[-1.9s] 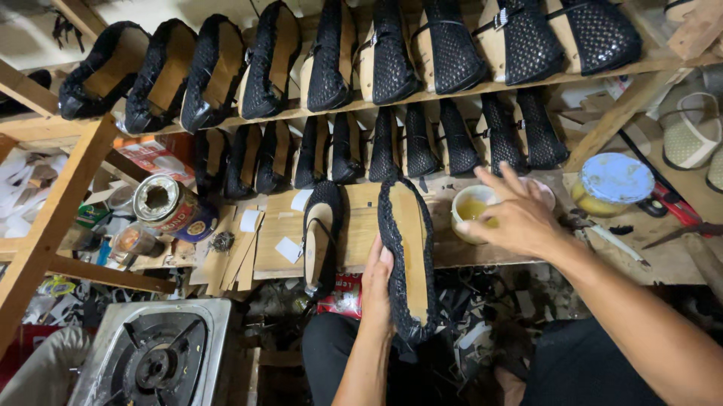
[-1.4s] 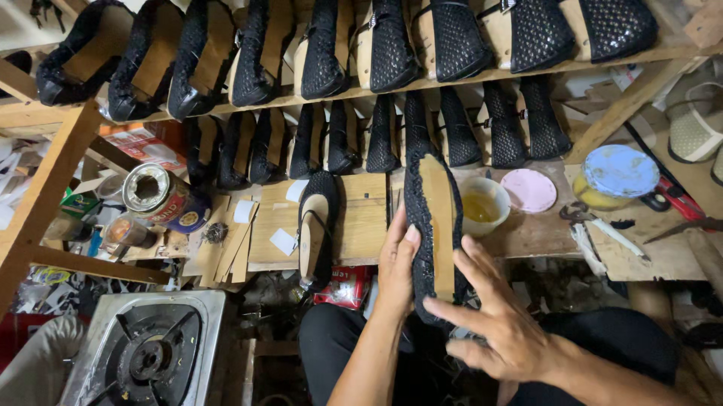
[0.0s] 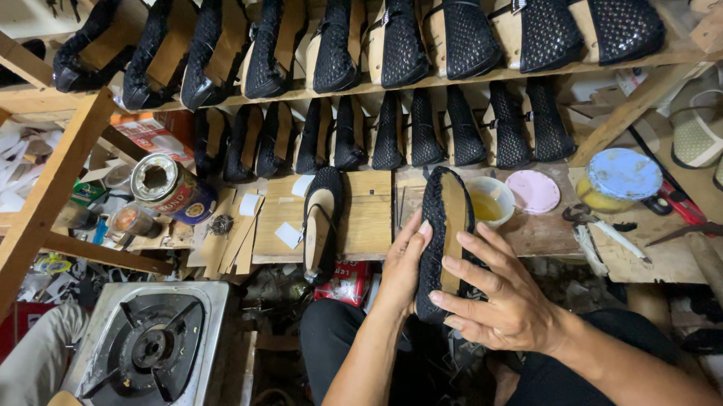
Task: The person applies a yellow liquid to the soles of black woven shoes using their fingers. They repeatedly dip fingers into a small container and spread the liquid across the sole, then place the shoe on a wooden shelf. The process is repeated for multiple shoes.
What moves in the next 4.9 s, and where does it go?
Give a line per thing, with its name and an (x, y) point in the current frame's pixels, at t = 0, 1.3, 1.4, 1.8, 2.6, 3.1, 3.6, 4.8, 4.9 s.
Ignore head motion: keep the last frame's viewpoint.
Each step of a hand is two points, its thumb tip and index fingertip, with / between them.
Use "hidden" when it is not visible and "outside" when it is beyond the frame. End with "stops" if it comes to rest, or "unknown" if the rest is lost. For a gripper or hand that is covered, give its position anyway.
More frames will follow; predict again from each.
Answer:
black woven shoe on a wooden last: (445, 244) (439, 243) (439, 243) (445, 251) (417, 278) (441, 296) (441, 301) (384, 280) (386, 285)
left hand: (426, 229)/(426, 207) (419, 229)/(418, 206) (418, 229)/(416, 206) (423, 245)/(417, 212) (392, 264)/(404, 232) (431, 295)/(428, 246) (440, 307)/(430, 251) (328, 266)/(405, 263) (329, 266)/(394, 255)
right hand: (451, 324)/(435, 300) (460, 319)/(446, 296) (457, 334)/(441, 309) (453, 297)/(440, 276) (472, 222)/(485, 216) (452, 267)/(441, 229) (461, 265)/(448, 239) (486, 243)/(457, 202) (483, 244)/(451, 202)

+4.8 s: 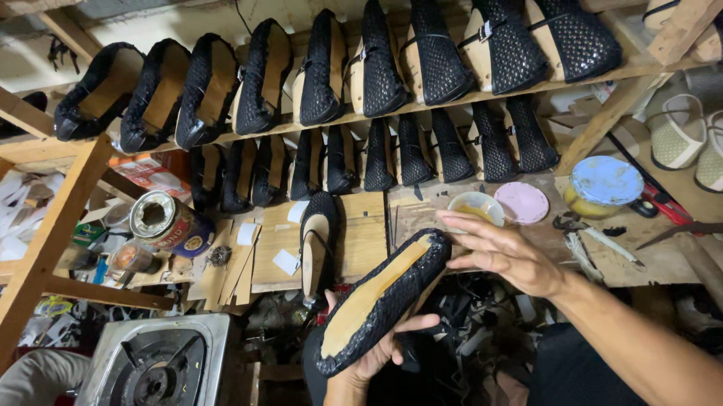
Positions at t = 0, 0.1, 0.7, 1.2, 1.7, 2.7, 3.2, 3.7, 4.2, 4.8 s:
black woven shoe on a wooden last: (384, 301) (386, 305) (395, 301) (411, 281) (429, 273) (425, 271) (420, 271) (413, 281) (409, 288) (426, 283)
left hand: (327, 290)/(403, 282) (328, 291)/(392, 274) (354, 295)/(382, 265) (381, 273)/(397, 248) (399, 264)/(413, 241) (391, 257)/(413, 239) (394, 271)/(401, 238) (377, 280)/(391, 248) (386, 295)/(372, 248) (398, 274)/(401, 246)
right hand: (480, 258)/(449, 219) (477, 259)/(443, 219) (454, 242)/(462, 217) (477, 225)/(486, 241) (436, 342)/(414, 309) (436, 354)/(416, 335) (437, 344)/(419, 321) (450, 281)/(442, 269) (459, 249)/(476, 229) (441, 345)/(422, 293)

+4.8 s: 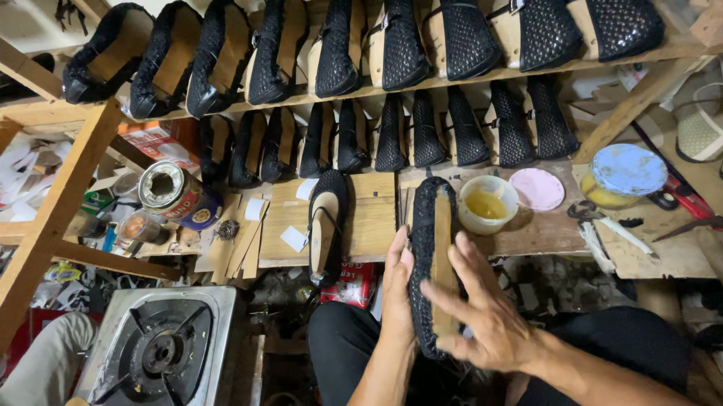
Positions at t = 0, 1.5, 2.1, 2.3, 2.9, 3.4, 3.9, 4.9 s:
black woven shoe on a wooden last: (434, 266) (453, 284) (417, 290) (419, 293) (441, 300) stops
left hand: (406, 255)/(410, 228) (424, 286)/(430, 245) (389, 275)/(395, 245) (389, 274)/(400, 245) (411, 279)/(424, 250) (418, 280)/(428, 252) (421, 291)/(425, 255) (415, 292)/(422, 258)
right hand: (447, 326)/(430, 275) (470, 281)/(459, 261) (469, 233)/(474, 202) (473, 233)/(484, 213) (455, 282)/(446, 232) (458, 285)/(445, 263) (468, 258)/(460, 235) (471, 249)/(467, 229)

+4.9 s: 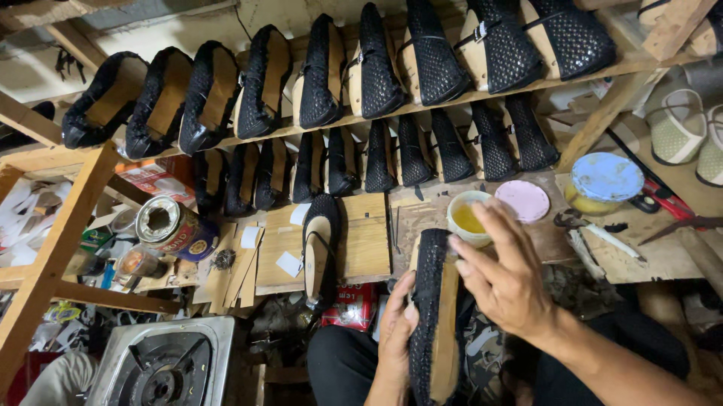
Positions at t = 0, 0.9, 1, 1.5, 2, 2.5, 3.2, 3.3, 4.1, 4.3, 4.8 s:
black woven shoe on a wooden last: (435, 316) (422, 320) (424, 321) (415, 313) (425, 316) (425, 305) (417, 293) (415, 289) (441, 316) (439, 312) (430, 301)
left hand: (412, 310)/(417, 275) (388, 299)/(421, 284) (390, 298)/(418, 281) (381, 294)/(402, 271) (388, 305)/(412, 267) (387, 297)/(408, 259) (378, 281)/(399, 249) (376, 280)/(395, 247) (411, 306)/(423, 269) (407, 301)/(422, 264) (401, 289)/(411, 257)
right hand: (461, 264)/(456, 244) (460, 270)/(453, 239) (451, 280)/(445, 252) (455, 246)/(465, 212) (482, 244)/(465, 256) (447, 375)/(427, 357) (451, 334)/(432, 307) (449, 357)/(433, 329) (462, 278)/(454, 246) (455, 292)/(445, 260) (447, 347)/(433, 318)

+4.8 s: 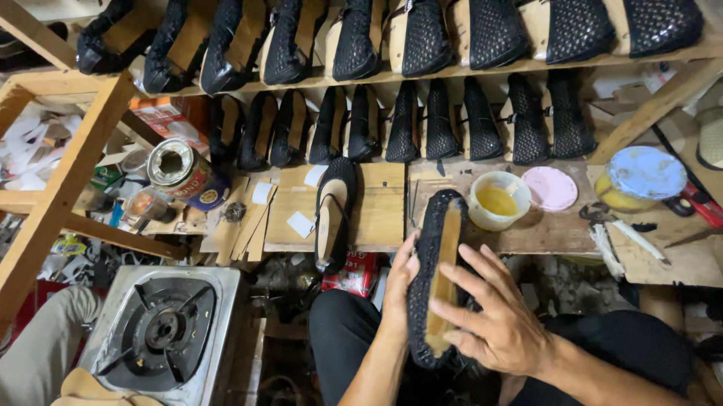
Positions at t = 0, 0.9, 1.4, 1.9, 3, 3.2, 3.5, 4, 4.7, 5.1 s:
black woven shoe on a wooden last: (438, 277) (436, 286) (443, 279) (447, 279) (410, 249) (419, 229) (517, 116) outside outside outside
left hand: (411, 262)/(423, 231) (409, 276)/(421, 241) (418, 267)/(427, 232) (426, 260)/(432, 231) (359, 245)/(410, 243) (354, 216)/(412, 221) (387, 191)/(391, 181) (394, 201)/(390, 189) stops
right hand: (451, 323)/(441, 294) (469, 277)/(461, 247) (452, 322)/(434, 292) (447, 335)/(433, 316) (490, 294)/(496, 220) (498, 275)/(508, 200) (571, 217)/(607, 145) outside outside outside

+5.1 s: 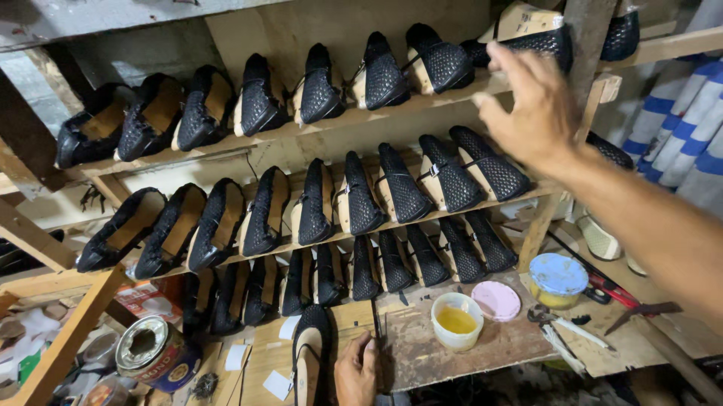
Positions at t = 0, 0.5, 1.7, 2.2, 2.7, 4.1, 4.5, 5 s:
black woven shoe on a wooden last: (529, 36) (528, 41) (507, 336) (425, 404) (420, 404) outside outside outside
left hand: (371, 342)/(367, 332) (366, 333)/(363, 328) (416, 365)/(391, 320) (395, 400)/(406, 362) (390, 388)/(396, 359) (408, 381)/(414, 351) (390, 382)/(401, 357) (402, 383)/(421, 360)
right hand: (484, 98)/(499, 46) (515, 76)/(528, 12) (566, 355)/(558, 299) (486, 403)/(475, 367) (446, 362)/(448, 323) (466, 403)/(451, 385) (449, 360)/(447, 317) (476, 365)/(463, 375)

